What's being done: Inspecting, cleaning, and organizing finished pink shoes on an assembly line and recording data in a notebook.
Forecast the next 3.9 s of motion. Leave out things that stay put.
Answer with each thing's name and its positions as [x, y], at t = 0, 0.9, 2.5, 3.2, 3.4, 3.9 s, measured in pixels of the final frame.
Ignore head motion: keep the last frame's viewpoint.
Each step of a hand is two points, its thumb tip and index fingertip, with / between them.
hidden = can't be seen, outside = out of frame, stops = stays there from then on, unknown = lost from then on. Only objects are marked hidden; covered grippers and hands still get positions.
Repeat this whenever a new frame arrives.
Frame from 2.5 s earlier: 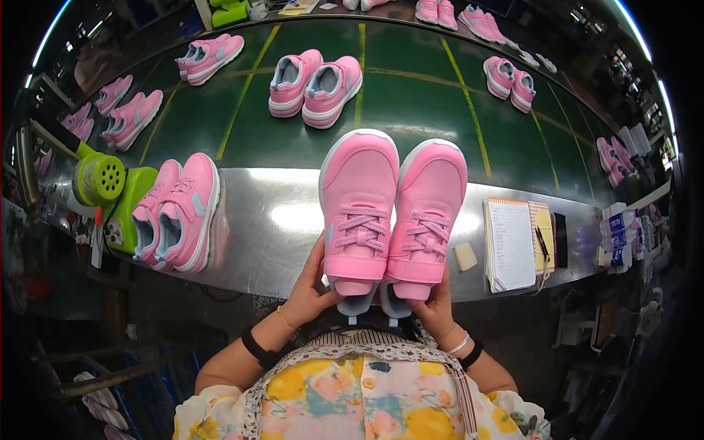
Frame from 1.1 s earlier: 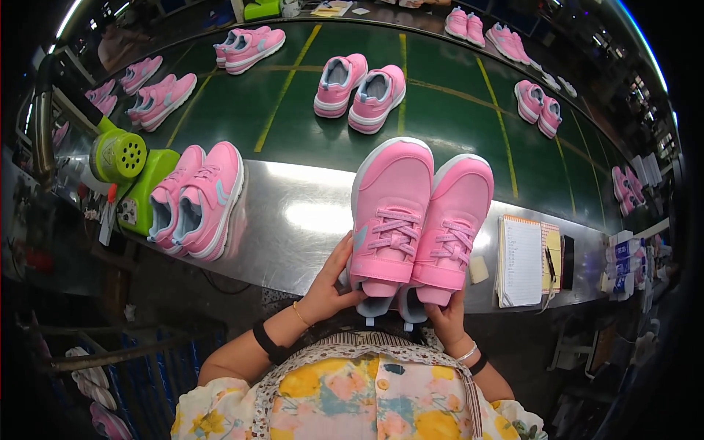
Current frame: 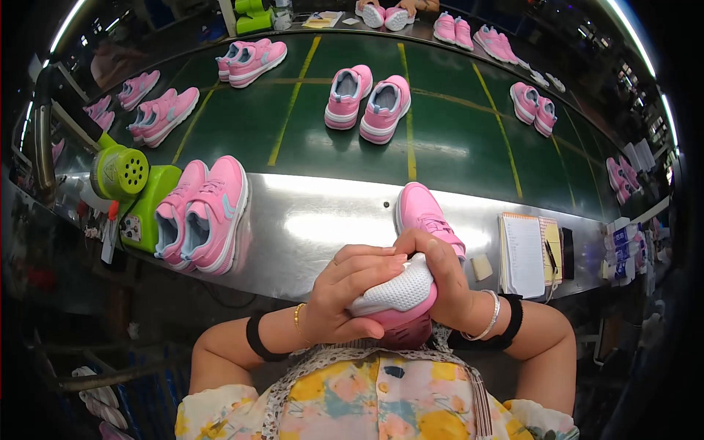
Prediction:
pink sneaker: [398, 302] [396, 250] [369, 242] [374, 249] [374, 250] [372, 233]
pink sneaker: [427, 218] [427, 218] [417, 243] [436, 257] [435, 258] [415, 244]
left hand: [387, 340]/[401, 263] [417, 244]/[384, 172] [366, 271]/[349, 240] [368, 317]/[341, 257] [368, 318]/[341, 257] [346, 270]/[338, 235]
right hand: [431, 238]/[397, 260] [451, 173]/[401, 186] [426, 283]/[438, 248] [416, 330]/[444, 281] [415, 331]/[440, 283] [425, 291]/[436, 253]

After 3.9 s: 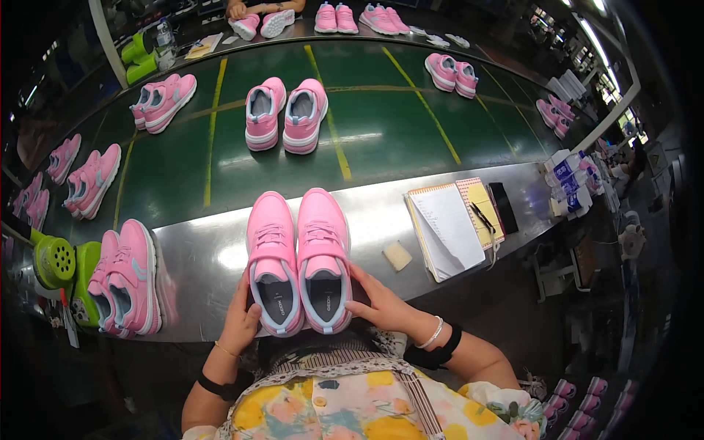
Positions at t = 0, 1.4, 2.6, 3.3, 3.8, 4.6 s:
dark red pen: hidden [471, 225] [448, 252] [479, 243] [451, 224] [451, 224]
left hand: [259, 306]/[248, 270] [417, 328]/[427, 298] [431, 300]/[441, 276] [431, 316]/[440, 296] [255, 338]/[266, 348] [253, 347]/[254, 339]
right hand: [350, 304]/[353, 261] [471, 208]/[451, 212] [423, 242]/[426, 237] [463, 233]/[467, 218] [426, 261]/[413, 237] [364, 336]/[368, 292]

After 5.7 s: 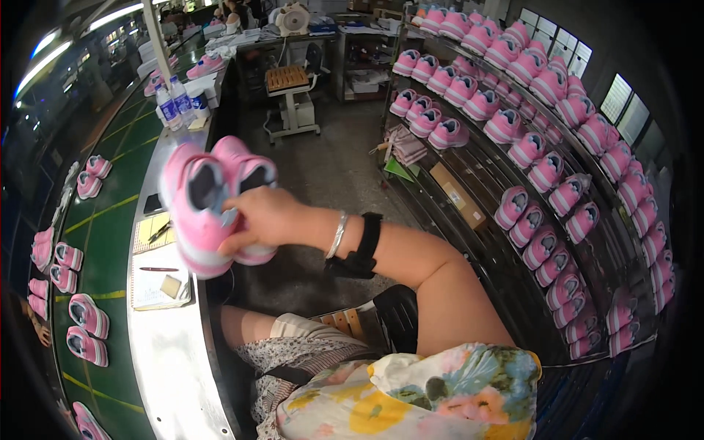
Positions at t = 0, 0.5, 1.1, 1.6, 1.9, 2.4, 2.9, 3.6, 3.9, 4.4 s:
pink sneaker: [198, 209] [440, 162] [479, 173] hidden hidden hidden hidden hidden hidden hidden
pink sneaker: [249, 192] [462, 176] [501, 182] hidden hidden hidden hidden hidden hidden hidden
pink sneaker: [86, 345] [86, 345] [86, 345] [86, 345] [86, 345] [85, 272] [96, 278] [194, 394] [194, 398] [187, 404]
pink sneaker: [88, 316] [88, 316] [88, 316] [88, 316] [88, 316] [87, 239] [104, 251] [177, 354] [170, 341] [157, 346]
left hand: [203, 413]/[210, 402] [205, 392]/[215, 383] [212, 423]/[221, 411] outside/[239, 435] [245, 417]/[246, 413] [230, 432]/[224, 435] [228, 433]/[226, 438] [196, 405]/[173, 411] [201, 423]/[185, 420] [190, 427]/[179, 414]
right hand: [227, 258]/[230, 211] [431, 178]/[445, 174] [479, 185]/[490, 178] [316, 188]/[309, 161] [198, 266]/[169, 248] [105, 267]/[84, 254] [104, 289]/[100, 269] [181, 350]/[153, 325] [181, 332]/[168, 334] [163, 353]/[163, 362]

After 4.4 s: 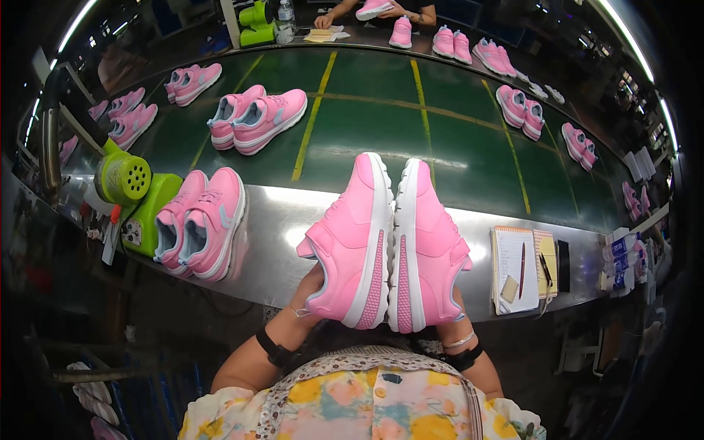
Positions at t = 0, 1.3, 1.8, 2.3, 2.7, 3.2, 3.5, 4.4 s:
pink sneaker: [350, 242] [351, 225] [348, 226] [326, 247] [320, 250] [318, 220] [326, 216] [319, 231]
pink sneaker: [427, 246] [419, 232] [415, 232] [387, 249] [392, 251] [396, 238] [381, 227] [357, 217]
left hand: [342, 266]/[350, 248] [342, 292]/[318, 235] [329, 292]/[312, 237] [313, 261]/[301, 224] [297, 235]/[301, 230] [289, 217]/[312, 208] [295, 213]/[320, 204] [291, 253]/[291, 225]
right hand: [430, 268]/[413, 253] [402, 293]/[434, 249] [401, 294]/[431, 250] [399, 275]/[416, 242] [413, 250]/[414, 238] [415, 231]/[389, 229] [398, 224]/[376, 217] [323, 293]/[330, 264]

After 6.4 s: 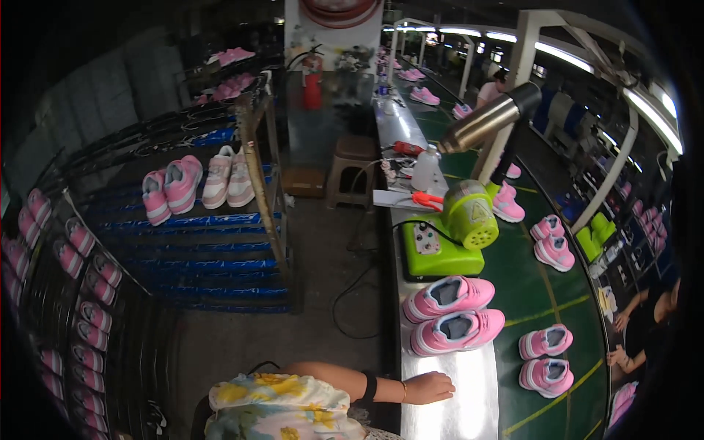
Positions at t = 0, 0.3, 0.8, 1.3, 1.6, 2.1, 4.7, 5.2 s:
left hand: [449, 397]/[450, 392] [446, 404]/[450, 396] [426, 389]/[432, 380] [410, 372]/[413, 368] [408, 327]/[408, 301] [419, 295]/[426, 306] [301, 314]/[298, 302] [117, 253]/[114, 251]

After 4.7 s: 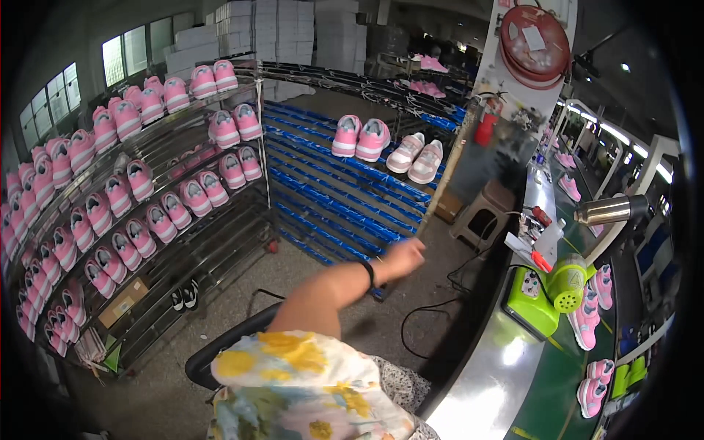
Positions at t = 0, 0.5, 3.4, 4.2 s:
left hand: [429, 274]/[431, 264] [283, 151]/[278, 149] outside outside

